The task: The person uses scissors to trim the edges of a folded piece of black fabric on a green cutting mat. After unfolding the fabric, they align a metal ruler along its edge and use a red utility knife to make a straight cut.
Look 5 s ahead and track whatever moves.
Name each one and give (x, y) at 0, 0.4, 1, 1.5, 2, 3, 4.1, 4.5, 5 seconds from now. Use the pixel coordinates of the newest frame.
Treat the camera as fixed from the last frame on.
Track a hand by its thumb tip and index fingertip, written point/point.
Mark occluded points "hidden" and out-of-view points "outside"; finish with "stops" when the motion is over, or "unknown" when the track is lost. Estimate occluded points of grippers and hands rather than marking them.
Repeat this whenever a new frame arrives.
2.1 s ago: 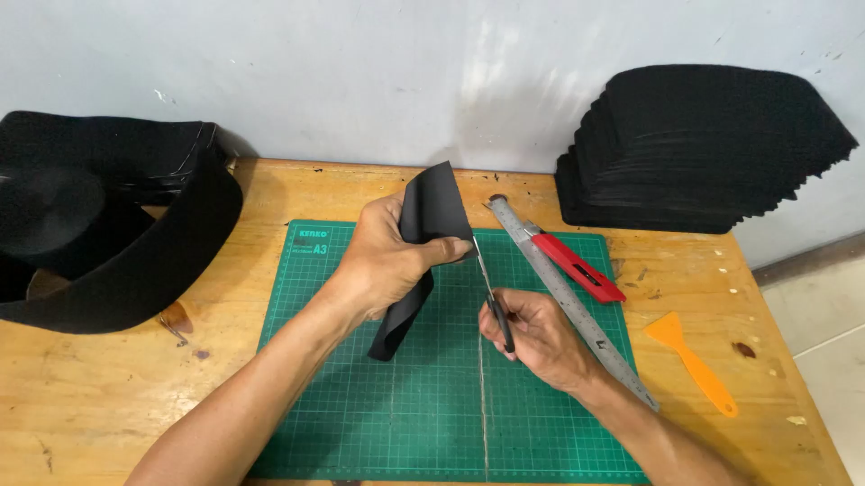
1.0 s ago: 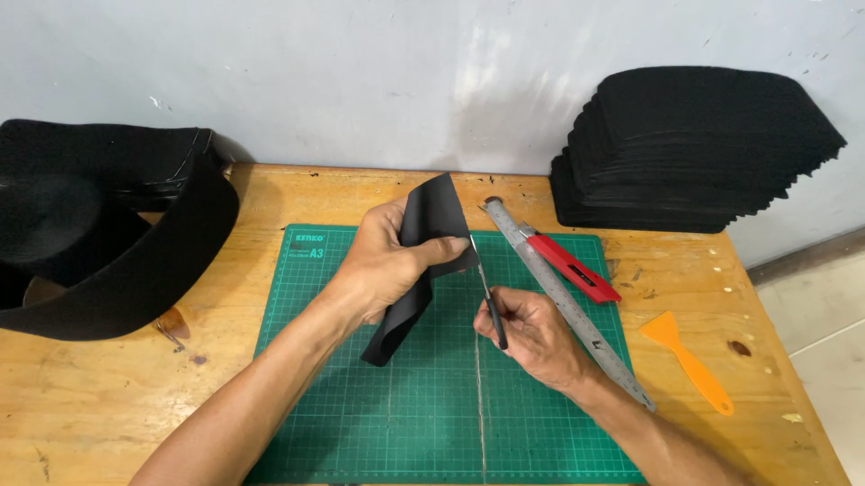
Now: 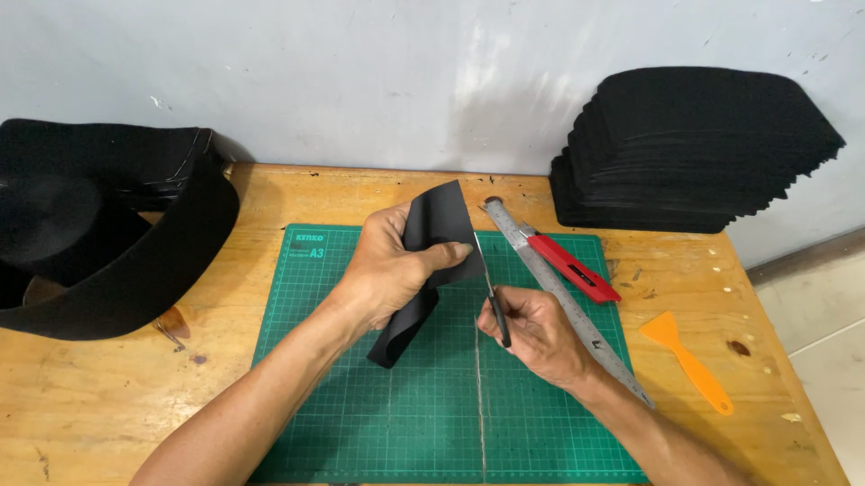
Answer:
black rectangular fabric piece: (430, 267) (433, 273) (427, 264) (417, 252) (419, 252) (421, 253) stops
left hand: (463, 251)/(460, 230) (466, 257)/(465, 235) (467, 247)/(461, 219) (463, 246)/(451, 212) (459, 248)/(445, 214) (461, 251)/(446, 213) (465, 251)/(451, 217) (467, 254)/(453, 218) (470, 257)/(456, 223)

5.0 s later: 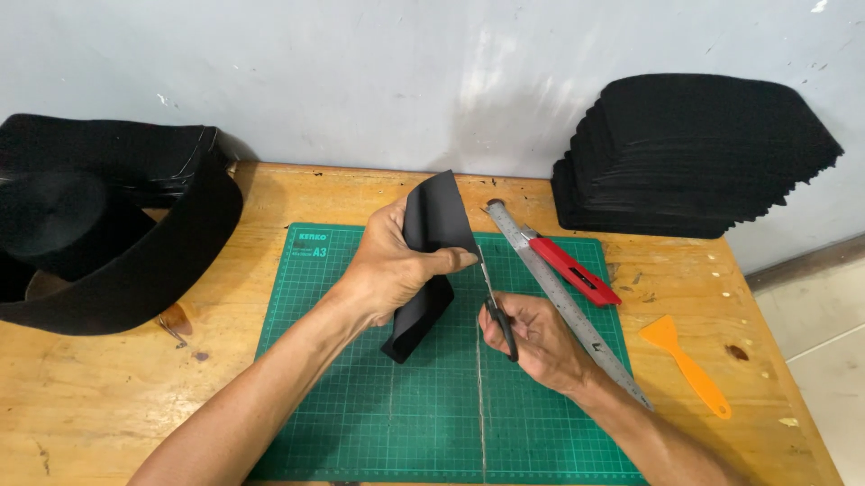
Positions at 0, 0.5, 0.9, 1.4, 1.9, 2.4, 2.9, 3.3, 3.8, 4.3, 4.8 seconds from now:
black rectangular fabric piece: (430, 257) (430, 257) (445, 273) (426, 253) stops
black-handled scissors: (493, 301) (495, 294) (525, 268) (494, 296) stops
left hand: (475, 258)/(461, 224) (479, 256)/(464, 220) (489, 274)/(479, 235) (470, 253)/(457, 211) (471, 254)/(460, 215) (471, 253)/(459, 215) (471, 252)/(459, 216) (473, 252)/(459, 213) (467, 249)/(453, 212) (458, 248)/(446, 213) (464, 250)/(453, 215)
right hand: (472, 323)/(488, 344) (471, 312)/(491, 335) (501, 287)/(501, 294) (481, 322)/(486, 337) (481, 323)/(486, 340) (476, 321)/(490, 339) (478, 320)/(488, 340) (481, 321)/(490, 340) (473, 321)/(488, 343) (470, 315)/(487, 341) (477, 318)/(487, 339)

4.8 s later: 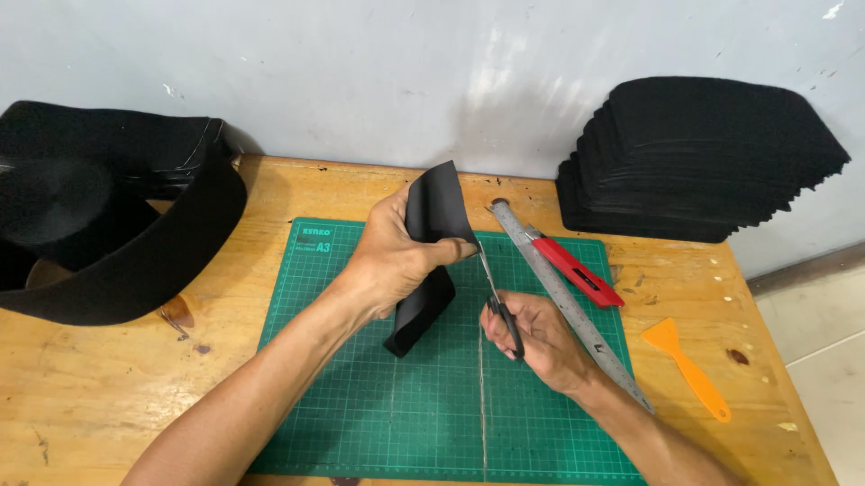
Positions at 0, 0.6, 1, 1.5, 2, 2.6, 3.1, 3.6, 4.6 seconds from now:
black rectangular fabric piece: (431, 250) (433, 254) (434, 254) (431, 250) (433, 252) (430, 274) (430, 306) (434, 317) (436, 313)
black-handled scissors: (496, 297) (495, 295) (496, 296) (497, 293) (524, 271) (510, 289) (509, 303) stops
left hand: (471, 248)/(460, 212) (475, 251)/(466, 215) (480, 252)/(469, 215) (473, 249)/(460, 212) (481, 250)/(467, 211) (476, 246)/(466, 212) (483, 257)/(491, 196) (500, 288)/(499, 221) (467, 274)/(464, 214)
right hand: (481, 316)/(490, 338) (479, 316)/(494, 340) (479, 318)/(493, 341) (476, 314)/(500, 341) (515, 286)/(511, 313) (515, 309)/(496, 328) (534, 354)/(486, 340) (529, 351)/(486, 339) (537, 335)/(495, 349)

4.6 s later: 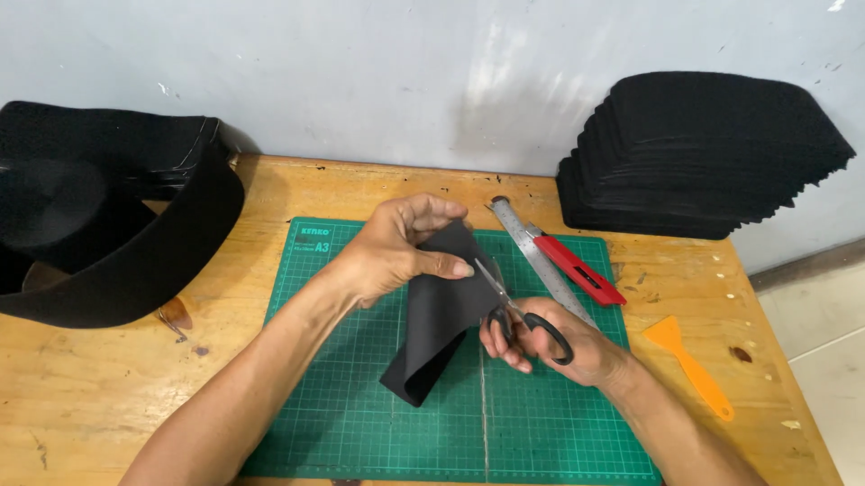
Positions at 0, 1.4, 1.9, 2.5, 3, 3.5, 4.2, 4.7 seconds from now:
black rectangular fabric piece: (435, 313) (412, 303) (411, 308) (414, 313) (417, 315) (421, 320) stops
left hand: (466, 273)/(463, 212) (456, 249)/(449, 237) (460, 257)/(454, 245) (465, 247)/(462, 249) (467, 250)/(468, 247) (461, 257)/(453, 226) stops
right hand: (538, 335)/(495, 349) (483, 333)/(496, 341) (475, 334)/(490, 342) stops

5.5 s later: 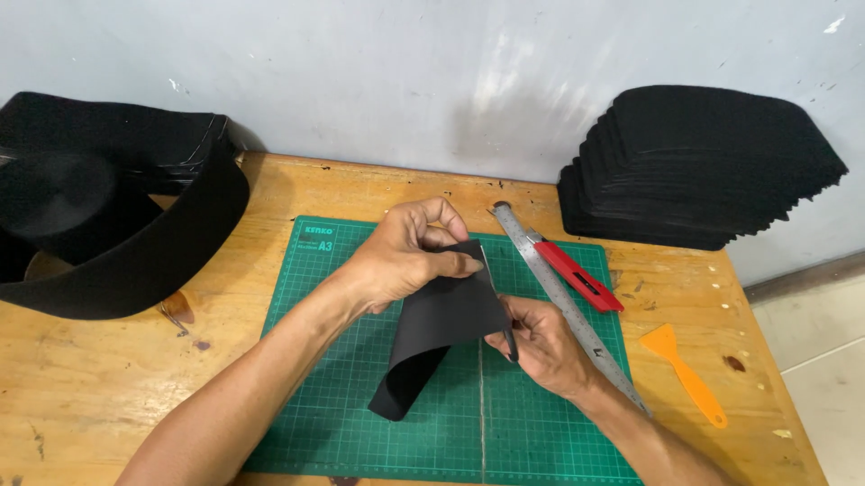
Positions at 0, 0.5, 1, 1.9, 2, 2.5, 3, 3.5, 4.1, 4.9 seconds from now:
black rectangular fabric piece: (432, 327) (435, 327) (435, 329) (436, 330) (436, 328) (407, 312) (385, 299) (461, 324) (458, 303) (447, 301)
black-handled scissors: (499, 302) (500, 302) (503, 302) (505, 304) (503, 302) (577, 246) (663, 226) (537, 257) (621, 227) (536, 269)
left hand: (470, 266)/(463, 241) (474, 273)/(470, 249) (474, 262)/(478, 254) (478, 261)/(484, 252) (478, 261)/(484, 251) (432, 237)/(440, 233) (401, 222)/(416, 209) (468, 241)/(473, 228) (489, 261)/(489, 256) (483, 251)/(468, 235)
right hand: (477, 327)/(497, 344) (482, 325)/(501, 341) (485, 329)/(500, 342) (481, 334)/(500, 345) (480, 329)/(498, 342) (560, 266)/(540, 276) (636, 242)/(568, 237) (511, 294)/(534, 264) (579, 244)/(601, 237) (517, 294)/(556, 300)

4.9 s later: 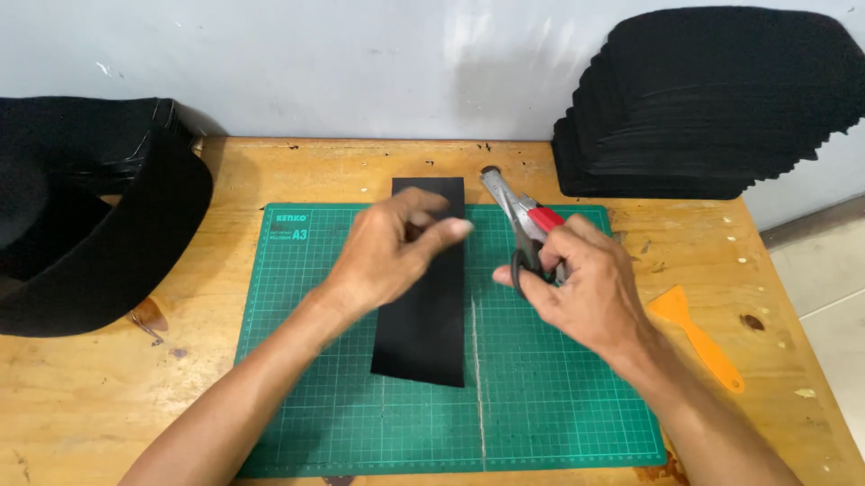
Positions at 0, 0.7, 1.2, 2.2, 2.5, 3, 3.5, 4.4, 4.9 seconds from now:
black rectangular fabric piece: (423, 290) (423, 290) (423, 290) (425, 286) (430, 278) (364, 211) (442, 299) (408, 312) (412, 312)
black-handled scissors: (524, 243) (479, 257) (483, 255) (550, 226) (555, 268) (532, 260) stops
left hand: (463, 228)/(447, 210) (461, 255)/(463, 265) (437, 220)/(432, 233) (435, 282)/(394, 241) (420, 285)/(423, 228) (356, 174)/(352, 148) (408, 316)/(428, 255) (319, 298)/(310, 296) (312, 336)/(315, 294)
right hand: (506, 271)/(549, 275) (488, 299)/(515, 243) (493, 293)/(519, 233) (541, 264)/(553, 245) (561, 300)/(548, 288) (537, 275)/(544, 248) (506, 294)/(499, 253) (500, 328)/(493, 297) (515, 329)/(525, 279)

